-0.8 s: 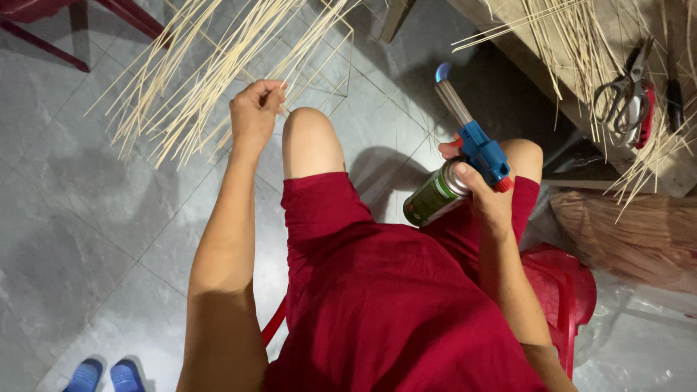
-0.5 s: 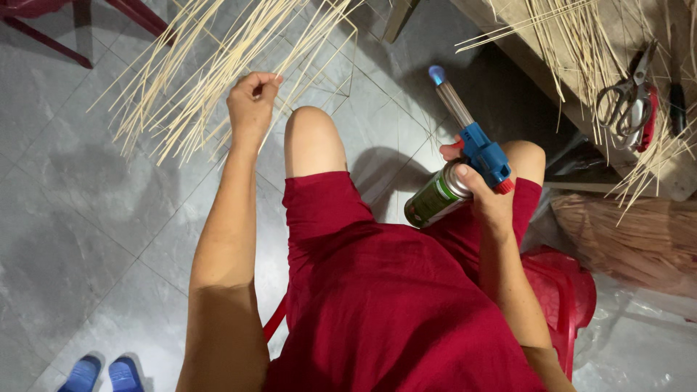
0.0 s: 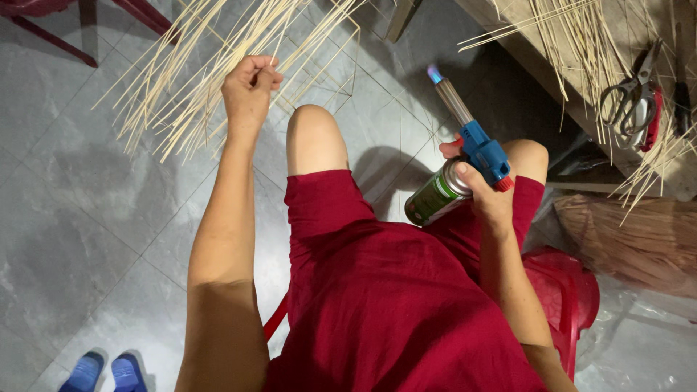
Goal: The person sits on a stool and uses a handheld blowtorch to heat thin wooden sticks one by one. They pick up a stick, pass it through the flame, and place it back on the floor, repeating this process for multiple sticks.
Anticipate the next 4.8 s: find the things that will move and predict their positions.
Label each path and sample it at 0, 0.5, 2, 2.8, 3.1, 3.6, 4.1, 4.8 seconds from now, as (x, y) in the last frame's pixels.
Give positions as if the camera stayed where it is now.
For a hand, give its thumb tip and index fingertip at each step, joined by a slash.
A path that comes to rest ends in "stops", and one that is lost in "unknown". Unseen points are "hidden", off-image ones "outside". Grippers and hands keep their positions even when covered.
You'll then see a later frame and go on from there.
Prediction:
blue blowtorch with green gas canister: (464, 168) (464, 168) (517, 140) (462, 167) (456, 170) (476, 161) (532, 134) (477, 165)
thin wooden stick: (282, 33) (281, 30) (422, 73) (408, 75) (409, 75) (419, 77) stops
left hand: (274, 52)/(282, 45) (280, 45)/(287, 36) (338, 128)/(345, 122) (344, 121)/(353, 115) (352, 116)/(361, 111) (353, 119)/(361, 114) stops
right hand: (459, 166)/(461, 139) (461, 165)/(462, 138) (513, 136)/(521, 107) (454, 171)/(452, 147) (448, 178)/(445, 147) (469, 163)/(471, 133) (533, 126)/(540, 99) (474, 165)/(473, 133)

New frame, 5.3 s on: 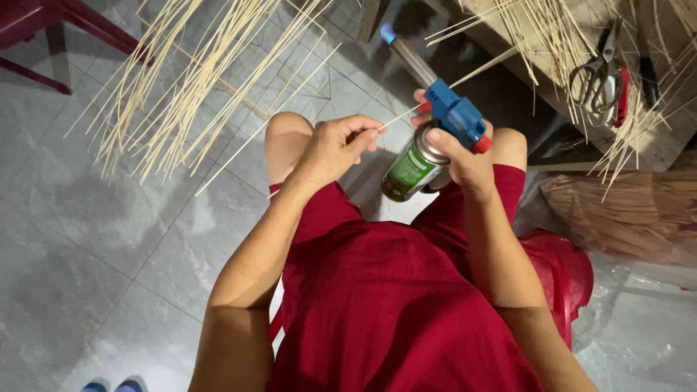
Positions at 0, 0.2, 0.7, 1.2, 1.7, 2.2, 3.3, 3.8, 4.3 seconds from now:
blue blowtorch with green gas canister: (439, 133) (457, 119) (438, 164) (468, 146) (442, 150) (471, 114) (455, 151) (445, 160) (477, 180)
thin wooden stick: (433, 98) (425, 101) (379, 73) (386, 77) (408, 91) (420, 100) (398, 67) (405, 66) (460, 38)
left hand: (372, 135)/(380, 129) (352, 144)/(358, 137) (326, 121)/(331, 119) (331, 123)/(336, 121) (357, 128)/(366, 122) (347, 140)/(355, 137) (339, 110)/(342, 111) (342, 113)/(345, 113) (398, 74)/(396, 78)
right hand: (432, 134)/(432, 95) (454, 118)/(456, 79) (430, 171)/(424, 143) (462, 146)/(459, 113) (436, 156)/(431, 120) (467, 107)/(469, 68) (449, 153)/(446, 122) (441, 166)/(436, 136) (476, 179)/(476, 153)

